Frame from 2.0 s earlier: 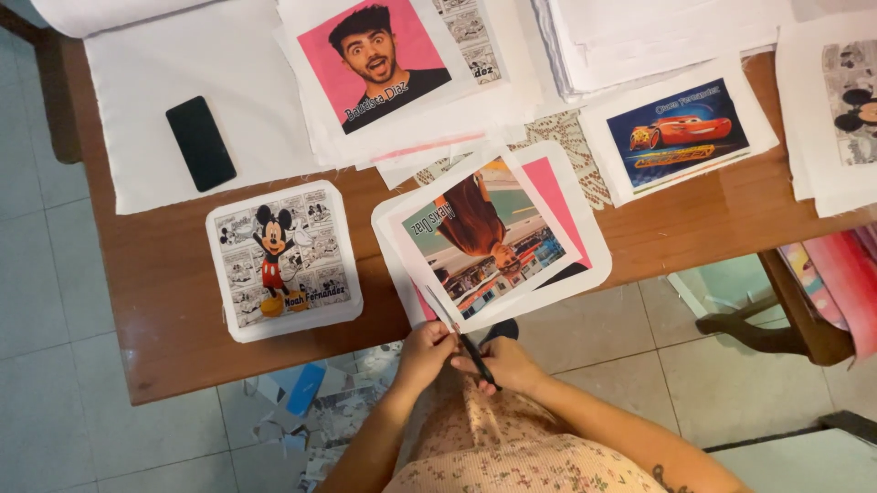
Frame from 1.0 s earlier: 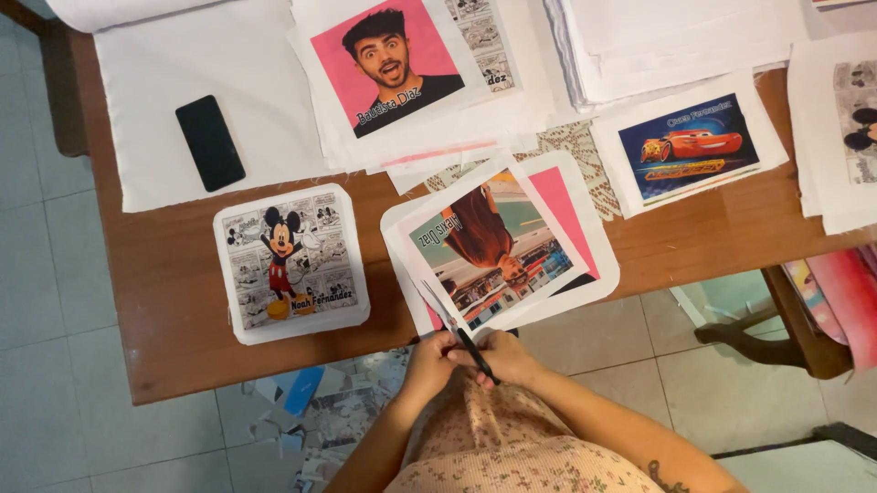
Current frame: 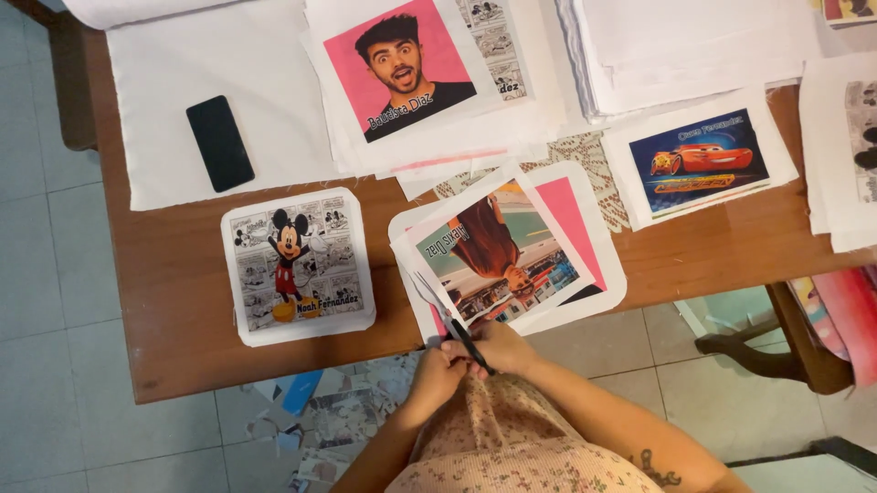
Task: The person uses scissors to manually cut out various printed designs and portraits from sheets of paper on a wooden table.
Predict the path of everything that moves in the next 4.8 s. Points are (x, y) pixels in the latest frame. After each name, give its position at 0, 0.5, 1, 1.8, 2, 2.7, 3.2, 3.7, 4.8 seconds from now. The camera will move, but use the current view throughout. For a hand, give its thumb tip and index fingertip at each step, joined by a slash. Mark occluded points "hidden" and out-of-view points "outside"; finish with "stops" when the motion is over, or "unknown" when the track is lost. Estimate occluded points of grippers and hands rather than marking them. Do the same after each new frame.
black-handled scissors: (455, 326) (448, 317) (442, 312) (433, 301) (428, 296) (421, 288) (417, 285) (429, 298) (571, 218)
left hand: (464, 358)/(468, 364) (466, 361)/(471, 369) (473, 357)/(478, 362) (475, 366)/(475, 369) (477, 366)/(477, 370) (477, 368)/(475, 370) (477, 372)/(471, 379) (400, 410)/(402, 413) (425, 250)/(416, 245)
right hand: (440, 348)/(459, 363) (434, 336)/(464, 356) (427, 331)/(460, 349) (418, 321)/(452, 336) (410, 317)/(444, 340) (406, 310)/(436, 326) (406, 310)/(435, 325) (430, 332)/(448, 313) (580, 253)/(592, 242)

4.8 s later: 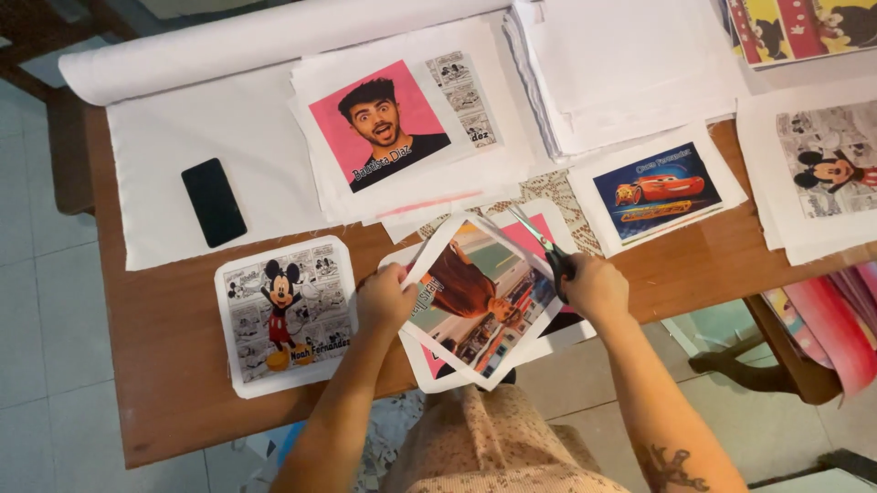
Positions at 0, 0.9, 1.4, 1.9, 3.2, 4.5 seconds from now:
black-handled scissors: (548, 249) (549, 404) (521, 426) (505, 420) (503, 414) (491, 393)
Alexis Diaz portrait print: (477, 299) (493, 282) stops
left hand: (413, 289)/(405, 285) (460, 350)/(466, 356) (470, 370)/(468, 374) (472, 373)/(470, 377) stops
right hand: (560, 282)/(570, 270) (545, 436)/(561, 448) (512, 448)/(548, 462) (494, 439)/(514, 456) (488, 432)/(511, 452) (474, 414)/(504, 426)

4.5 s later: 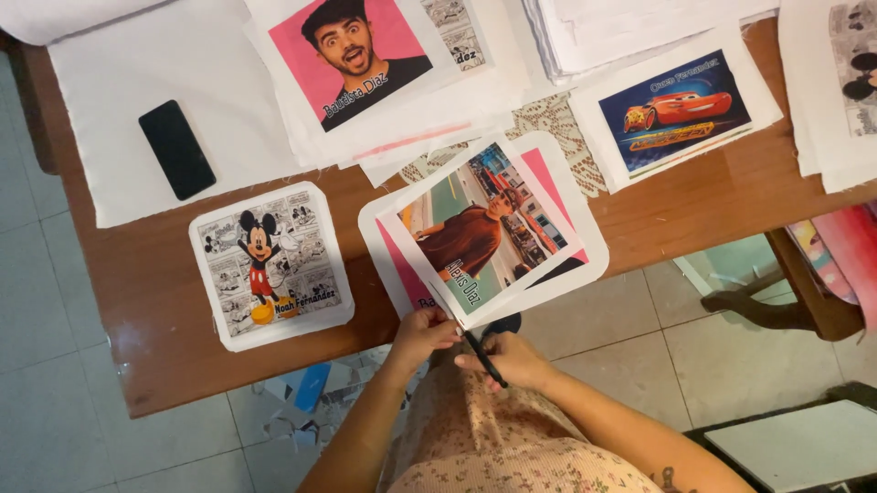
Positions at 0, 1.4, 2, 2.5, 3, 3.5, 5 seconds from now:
black-handled scissors: (470, 341) (447, 316) (435, 306) (429, 297) (423, 295) (415, 289) (399, 272)
Alexis Diaz portrait print: (481, 229) (477, 233) (477, 234) (473, 234) (467, 235) stops
left hand: (460, 323)/(452, 324) (464, 324)/(461, 328) (451, 335)/(451, 330) (450, 337)/(453, 329) (449, 335)/(450, 334) (457, 338)/(457, 340) (455, 332)/(449, 346)
right hand: (452, 363)/(484, 373) (445, 347)/(461, 355) (441, 337)/(449, 350) (436, 326)/(442, 341) (427, 327)/(435, 337) (417, 320)/(428, 335) (386, 295)/(426, 309)

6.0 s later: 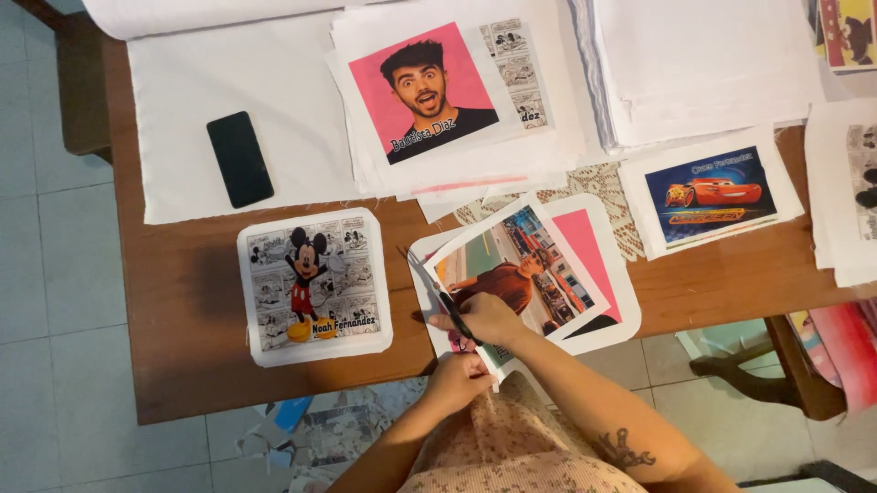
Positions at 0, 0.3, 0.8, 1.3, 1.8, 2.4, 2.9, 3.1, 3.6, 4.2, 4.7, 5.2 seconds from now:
black-handled scissors: (444, 299) (448, 295) (592, 300) (584, 259) (597, 297) (631, 334) (672, 376) (695, 389) (712, 401) (708, 412) (706, 422) (698, 432)
Alexis Diaz portrait print: (514, 282) (516, 283) (510, 289) (511, 286) (519, 290) (557, 313) (609, 397) (631, 410) (658, 431) (648, 457) (632, 480) outside
left hand: (494, 378)/(486, 384) (474, 394)/(473, 403) (375, 421)/(381, 430) (458, 322)/(452, 294) (523, 215)/(514, 192) (563, 275)/(556, 282) (624, 377)/(635, 374) (643, 385)/(644, 397) (674, 415)/(691, 413) (687, 439)/(692, 437) (667, 463)/(650, 457) (658, 484)/(640, 484)
right hand: (427, 317)/(460, 340) (430, 318)/(460, 338) (571, 319)/(578, 340) (590, 290)/(603, 282) (596, 329)/(604, 317) (609, 370)/(649, 380) (676, 446)/(711, 408) (703, 467)/(729, 420) (721, 478)/(763, 438) (726, 480)/(784, 451) (728, 485)/(791, 459) (724, 487)/(791, 466)

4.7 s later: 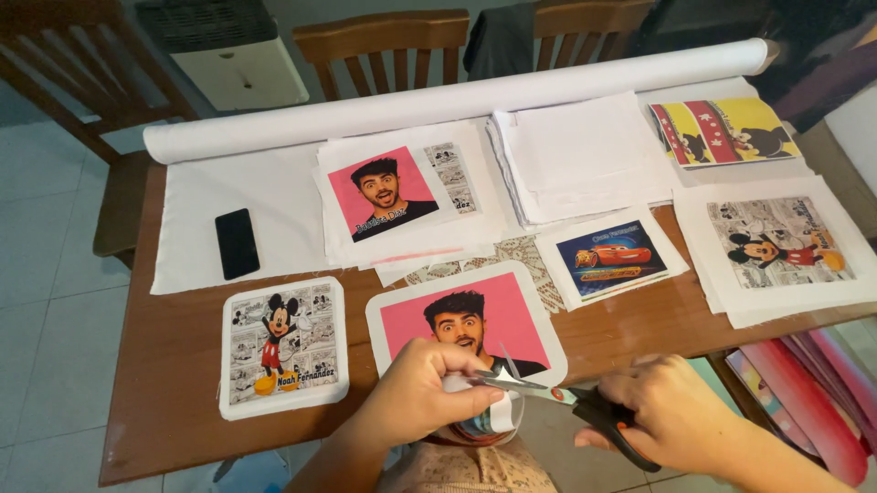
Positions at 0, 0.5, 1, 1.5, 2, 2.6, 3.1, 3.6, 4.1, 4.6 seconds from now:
black-handled scissors: (562, 396) (561, 408) (554, 413) (569, 380) (663, 325) (623, 387) (557, 401) (560, 399) (568, 407) (573, 408)
Alexis Diaz portrait print: (480, 416) (467, 445) (471, 450) (480, 447) (522, 400) (516, 385) (489, 423) stops
left hand: (500, 397)/(492, 398) (497, 417)/(486, 421) (498, 427)/(489, 428) (515, 428)/(511, 420) (460, 403)/(458, 395) (470, 350)/(472, 341) (522, 394)/(530, 397) (516, 403)/(526, 393) (515, 414)/(512, 411) (504, 408)/(504, 405)
right hand: (578, 442)/(628, 420) (581, 450)/(633, 429) (576, 453)/(626, 424) (556, 438)/(567, 415) (614, 369)/(628, 385) (600, 418)/(605, 416) (560, 472)/(585, 427) (565, 458)/(616, 432) (581, 458)/(630, 432) (586, 458)/(636, 436)

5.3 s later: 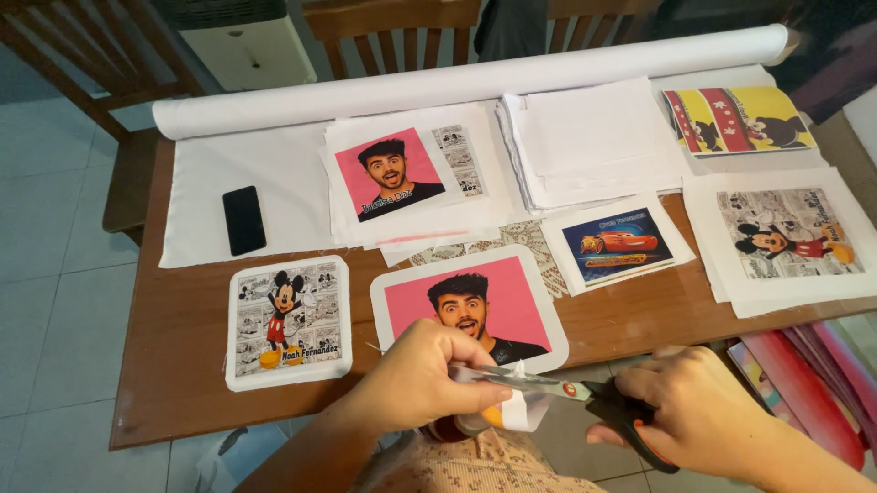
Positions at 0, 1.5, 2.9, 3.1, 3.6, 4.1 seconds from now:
black-handled scissors: (575, 392) (711, 324) (562, 393) (566, 399) (574, 404) (571, 408)
Alexis Diaz portrait print: (486, 409) (529, 380) (487, 423) (484, 428) (477, 434) (484, 438)
left hand: (510, 396)/(497, 403) (455, 385)/(452, 390) (517, 400)/(526, 400) (516, 407)/(514, 409) (503, 413)/(503, 412) (510, 418)/(513, 408)
right hand: (589, 437)/(644, 418) (643, 365)/(703, 395) (571, 456)/(624, 425) (578, 458)/(634, 428) (587, 453)/(641, 432) (585, 466)/(642, 434)

